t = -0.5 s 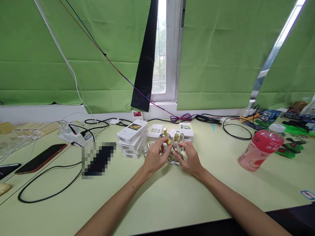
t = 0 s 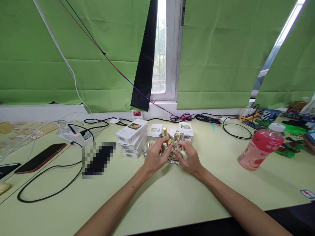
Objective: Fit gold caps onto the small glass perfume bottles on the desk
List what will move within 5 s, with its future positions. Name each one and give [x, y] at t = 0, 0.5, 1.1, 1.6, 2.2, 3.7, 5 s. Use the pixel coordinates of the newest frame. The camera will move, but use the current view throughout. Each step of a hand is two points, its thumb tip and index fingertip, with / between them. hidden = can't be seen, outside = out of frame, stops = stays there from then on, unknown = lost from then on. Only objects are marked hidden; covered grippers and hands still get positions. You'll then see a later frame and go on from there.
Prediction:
right hand: [176, 152]/[177, 145] [174, 154]/[176, 146] [185, 147]/[184, 151] [185, 146]/[185, 153] [177, 150]/[178, 148] [174, 150]/[177, 152] [180, 141]/[179, 146]

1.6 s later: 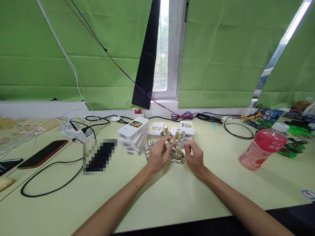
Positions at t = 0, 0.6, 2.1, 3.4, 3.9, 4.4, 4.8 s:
right hand: [186, 145]/[186, 151] [178, 149]/[179, 146] [175, 148]/[178, 151] [181, 140]/[180, 145] [187, 132]/[182, 143] stops

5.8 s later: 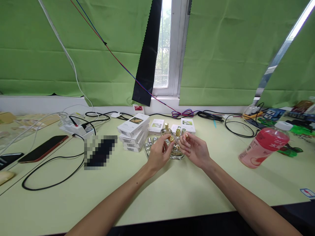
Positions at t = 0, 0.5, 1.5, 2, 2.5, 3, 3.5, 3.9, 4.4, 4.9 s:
left hand: [173, 144]/[171, 137] [173, 144]/[172, 138] [173, 144]/[173, 138] [173, 145]/[174, 138] [174, 146]/[175, 137] [174, 146]/[175, 138] [174, 147]/[176, 137] [174, 146]/[176, 138] [173, 146]/[174, 144] [172, 147]/[176, 140]
right hand: [186, 133]/[187, 141] [186, 135]/[188, 144] [182, 132]/[176, 137] [181, 133]/[175, 137] [180, 134]/[176, 140] [179, 135]/[174, 141] [179, 135]/[174, 140] [177, 137]/[171, 139] [173, 144]/[168, 140] [172, 146]/[166, 142]

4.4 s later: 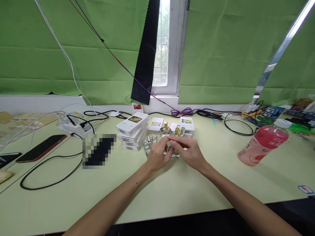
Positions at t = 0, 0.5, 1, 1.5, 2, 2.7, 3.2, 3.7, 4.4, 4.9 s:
left hand: [172, 145]/[173, 142] [171, 146]/[175, 138] [173, 147]/[177, 138] [171, 142]/[172, 134] [172, 143]/[173, 135] [172, 143]/[172, 135] [171, 140]/[168, 134] stops
right hand: [172, 142]/[166, 138] [171, 145]/[165, 140] [173, 147]/[166, 145] [185, 127]/[182, 130] [186, 127]/[185, 131] [184, 129]/[183, 128] [179, 134]/[178, 136] [176, 139]/[174, 140] [175, 145]/[174, 145] [176, 141]/[175, 138]

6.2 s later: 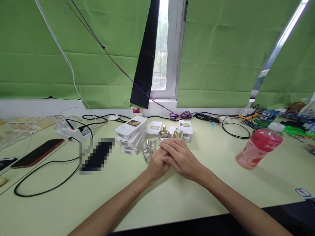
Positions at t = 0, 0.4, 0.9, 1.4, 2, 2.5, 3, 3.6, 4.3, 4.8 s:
small gold cap: hidden hidden hidden [172, 140] [176, 139] [181, 136] [178, 140] [177, 143] stops
left hand: [169, 154]/[174, 153] [167, 150]/[170, 152] [168, 142]/[168, 133] [171, 146]/[168, 139] [172, 148]/[171, 141] [177, 152]/[174, 145] [177, 154]/[177, 149] [176, 154]/[177, 152] [177, 153]/[177, 153] [176, 153]/[176, 154]
right hand: [164, 156]/[157, 145] [163, 156]/[156, 141] [170, 151]/[161, 136] [172, 146]/[169, 138] [173, 142]/[172, 139] [178, 137]/[179, 143] [175, 142]/[175, 145] [173, 145]/[180, 151] stops

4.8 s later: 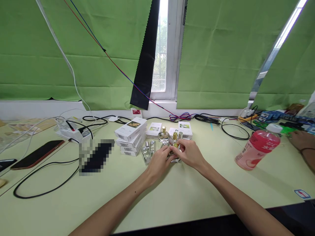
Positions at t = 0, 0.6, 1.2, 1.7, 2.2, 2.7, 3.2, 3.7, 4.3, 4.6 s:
left hand: [176, 154]/[175, 156] [177, 155]/[176, 154] [176, 155]/[177, 150] [176, 155]/[177, 148] [177, 155]/[178, 150] [177, 155]/[178, 150] [176, 155]/[177, 148] [176, 155]/[176, 149] [177, 155]/[176, 153] [177, 155]/[176, 152]
right hand: [172, 146]/[181, 152] [175, 145]/[171, 142] [175, 145]/[172, 147] [175, 146]/[174, 147] [176, 145]/[176, 147] [176, 145]/[176, 147] [176, 145]/[177, 148] [175, 146]/[178, 149] [173, 148]/[173, 143] [174, 148]/[171, 144]

